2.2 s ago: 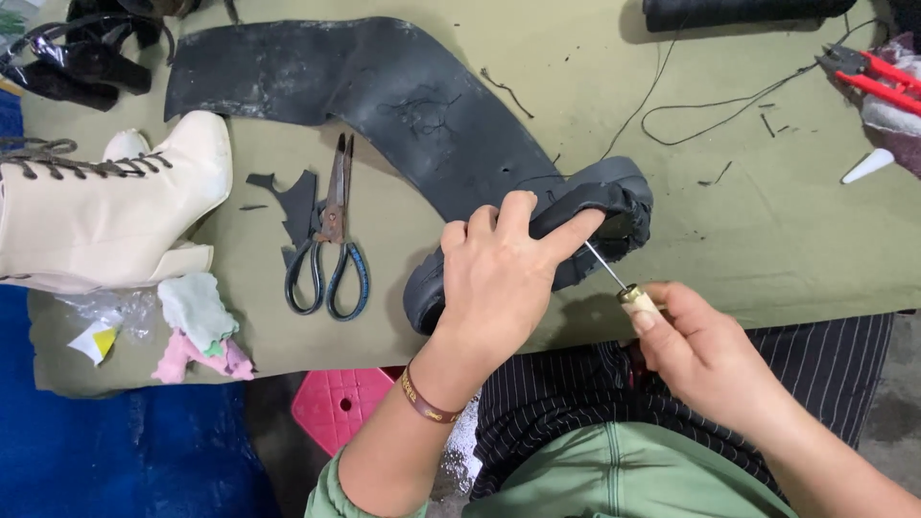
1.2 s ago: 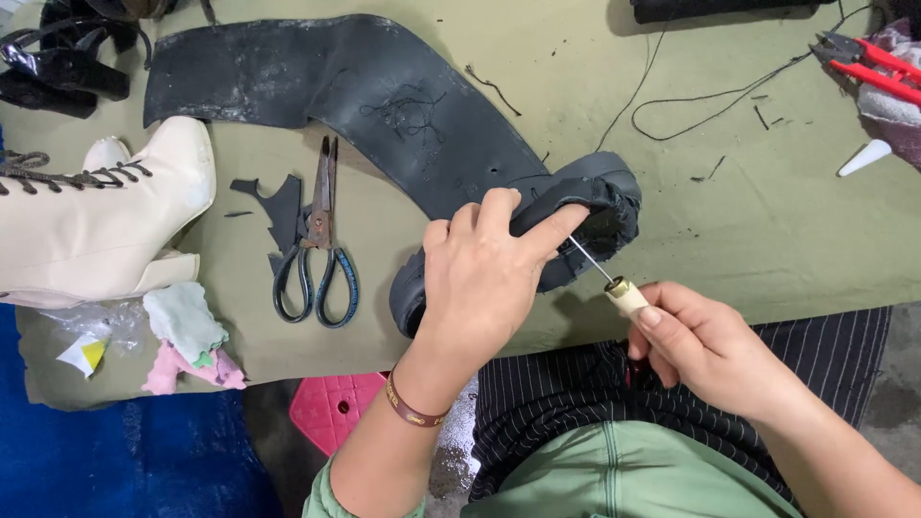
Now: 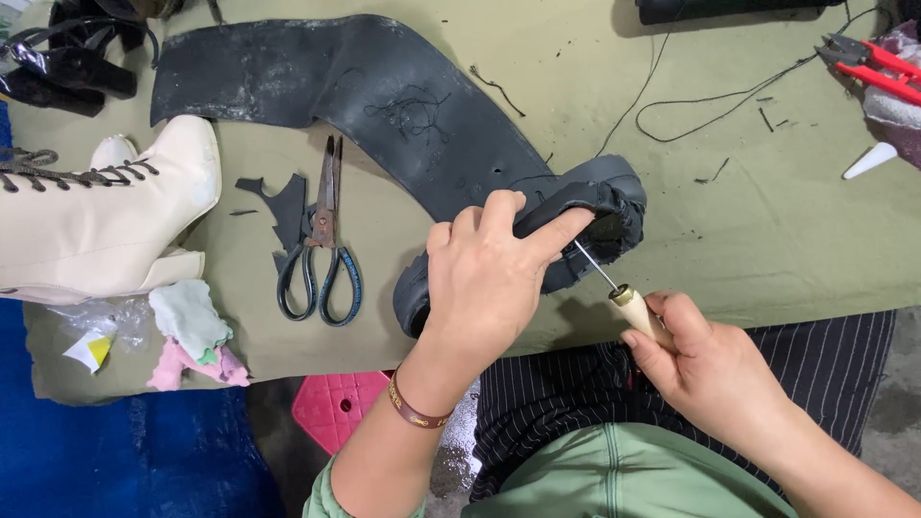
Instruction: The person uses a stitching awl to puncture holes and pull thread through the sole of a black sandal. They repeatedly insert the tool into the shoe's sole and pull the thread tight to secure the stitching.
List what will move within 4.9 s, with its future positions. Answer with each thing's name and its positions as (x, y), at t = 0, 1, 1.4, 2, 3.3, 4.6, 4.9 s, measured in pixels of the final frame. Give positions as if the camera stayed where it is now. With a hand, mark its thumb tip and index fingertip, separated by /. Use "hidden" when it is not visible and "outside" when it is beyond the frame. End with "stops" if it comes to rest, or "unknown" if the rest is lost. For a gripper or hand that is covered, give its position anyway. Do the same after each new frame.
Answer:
black sandal: (547, 226) (545, 227) (548, 233) (559, 239) (565, 235) (532, 228) (527, 229)
wooden-handled stitching awl: (626, 299) (632, 295) (624, 294) (615, 305) (621, 291) (567, 261) (566, 264)
left hand: (515, 240)/(579, 215) (520, 242)/(577, 217) (547, 239)/(571, 215) (565, 244)/(555, 227) (558, 239)/(541, 258) (526, 203)/(506, 197) (526, 199)/(505, 196)
right hand: (634, 344)/(654, 314) (643, 339)/(668, 307) (632, 337)/(648, 288) (605, 319)/(590, 276) (617, 313)/(598, 260) (555, 266)/(567, 253) (550, 266)/(568, 254)

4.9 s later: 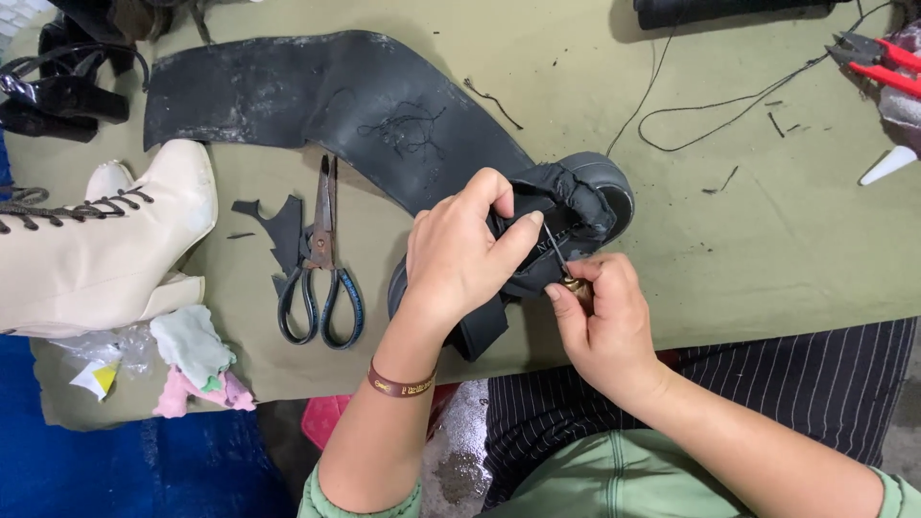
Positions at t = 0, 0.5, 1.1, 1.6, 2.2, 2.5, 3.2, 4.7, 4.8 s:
black sandal: (532, 256) (527, 255) (541, 301) (549, 315) stops
wooden-handled stitching awl: (574, 285) (573, 283) (603, 289) (609, 298) (611, 303) (613, 304) (613, 308) (613, 296) (614, 295)
left hand: (530, 225)/(508, 222) (525, 215)/(505, 215) (525, 260)/(507, 258) (541, 266)/(513, 279) (537, 271)/(509, 287) (540, 271)/(509, 285) (543, 277)/(507, 282) (536, 275)/(505, 266) (535, 276)/(508, 265)
right hand: (557, 287)/(575, 274) (559, 282)/(573, 271) (593, 297)/(598, 275) (602, 309)/(622, 292) (607, 314)/(625, 299) (609, 315)/(626, 302) (611, 319)/(607, 289) (623, 324)/(608, 284) (623, 324)/(611, 284)

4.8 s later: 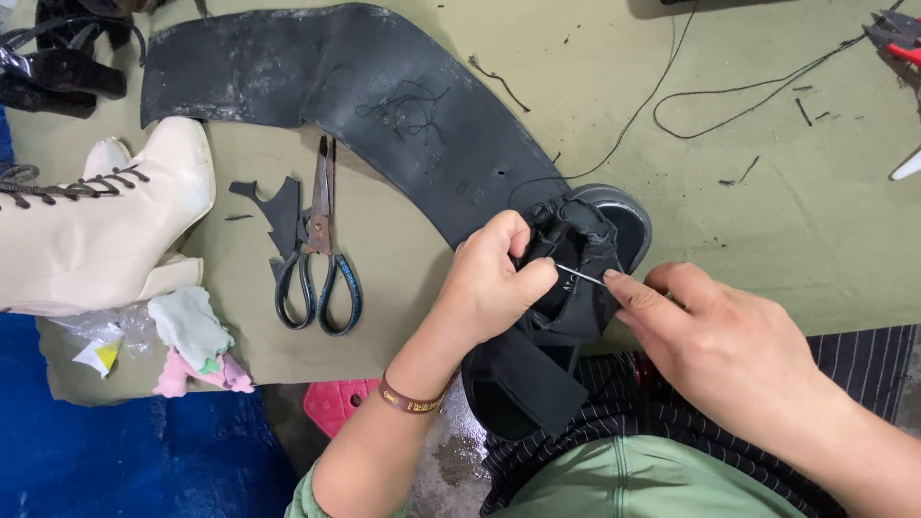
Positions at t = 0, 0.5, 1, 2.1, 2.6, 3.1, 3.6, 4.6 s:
black sandal: (551, 312) (551, 311) (550, 310) (549, 310) (549, 310) (548, 311) (548, 314) (542, 286)
wooden-handled stitching awl: (620, 291) (623, 290) (623, 289) (620, 288) (619, 287) (618, 287) (623, 289) (647, 329)
left hand: (537, 269)/(509, 257) (537, 266)/(507, 254) (534, 265)/(504, 248) (546, 260)/(502, 249) (538, 262)/(506, 252) (543, 260)/(504, 255) (512, 277)/(497, 242) (473, 343)/(467, 337)
right hand: (628, 322)/(617, 280) (633, 317)/(613, 276) (637, 309)/(610, 279) (635, 310)/(607, 278) (637, 309)/(609, 278) (639, 310)/(608, 278) (635, 312)/(609, 278) (644, 344)/(640, 311)

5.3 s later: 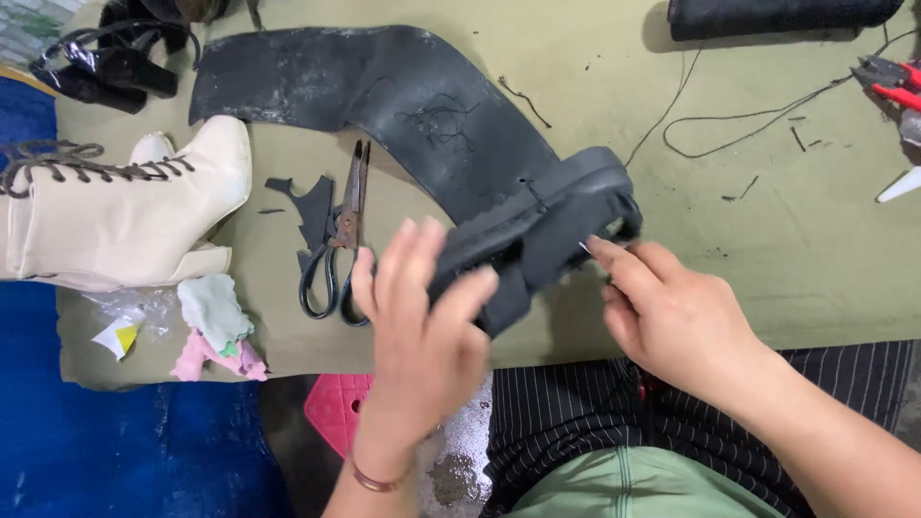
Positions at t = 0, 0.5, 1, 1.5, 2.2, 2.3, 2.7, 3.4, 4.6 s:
black sandal: (530, 237) (524, 229) (562, 236) (555, 231) (571, 264) (570, 266) (567, 259) stops
wooden-handled stitching awl: (616, 275) (611, 264) (668, 280) (671, 265) (710, 299) (712, 299) (716, 296) (698, 315) (703, 311)
left hand: (446, 312)/(487, 280) (512, 217)/(504, 204) (551, 215)/(596, 223) (607, 275)/(588, 199) (614, 337)/(593, 280) (605, 335)/(609, 266) (604, 275)/(613, 267) (579, 265)/(608, 265) (570, 283)/(611, 241)
right hand: (617, 293)/(595, 244) (601, 282)/(575, 227) (666, 298)/(640, 248) (664, 293)/(649, 246) (721, 333)/(719, 282) (723, 328)/(731, 287) (732, 320)/(738, 278) (720, 348)/(718, 299) (714, 340)/(718, 297)

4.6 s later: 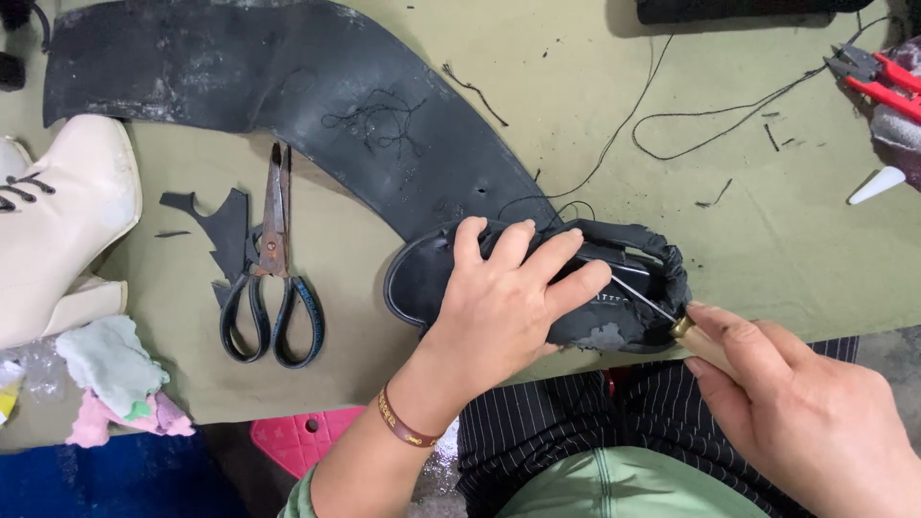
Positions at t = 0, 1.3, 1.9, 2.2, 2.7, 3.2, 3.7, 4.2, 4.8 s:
wooden-handled stitching awl: (686, 332) (696, 324) (704, 311) (701, 315) stops
left hand: (543, 309)/(592, 270) (590, 329)/(587, 265) (552, 336)/(578, 250) (553, 340)/(576, 249) (560, 339)/(579, 250) stops
right hand: (699, 364)/(702, 317) (717, 362)/(710, 311) (732, 329)/(693, 306) (737, 326)/(684, 325) (733, 345)/(685, 316) (730, 352)/(691, 304) (730, 353)/(693, 295) (731, 349)/(695, 301) (729, 344)/(690, 294)

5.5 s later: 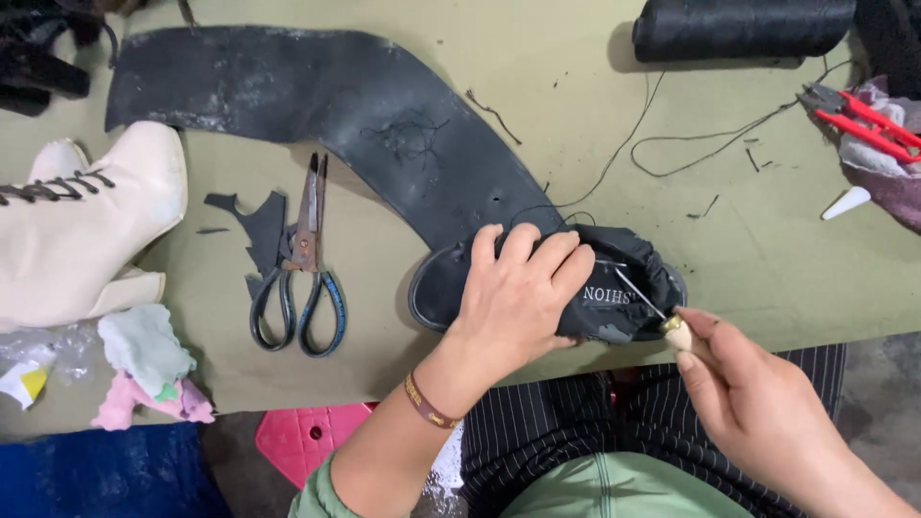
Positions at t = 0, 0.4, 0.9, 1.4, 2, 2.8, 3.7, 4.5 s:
black sandal: (547, 285) (546, 286) (546, 290) (546, 291) (548, 293) (542, 293) (530, 296) (524, 297)
wooden-handled stitching awl: (675, 329) (698, 301) (692, 306) (691, 307) (724, 298) (701, 227) stops
left hand: (569, 343)/(582, 252) (604, 361)/(600, 268) (603, 265)/(603, 277) (589, 253)/(583, 274) (579, 270)/(578, 279) (544, 301)/(565, 259) (549, 282)/(556, 258) (543, 281)/(554, 255)
right hand: (687, 364)/(683, 321) (727, 330)/(700, 281) (709, 337)/(703, 293) (710, 332)/(705, 295) (741, 325)/(724, 300) (609, 281)/(605, 269) (615, 265)/(623, 264) (607, 273)/(610, 286)

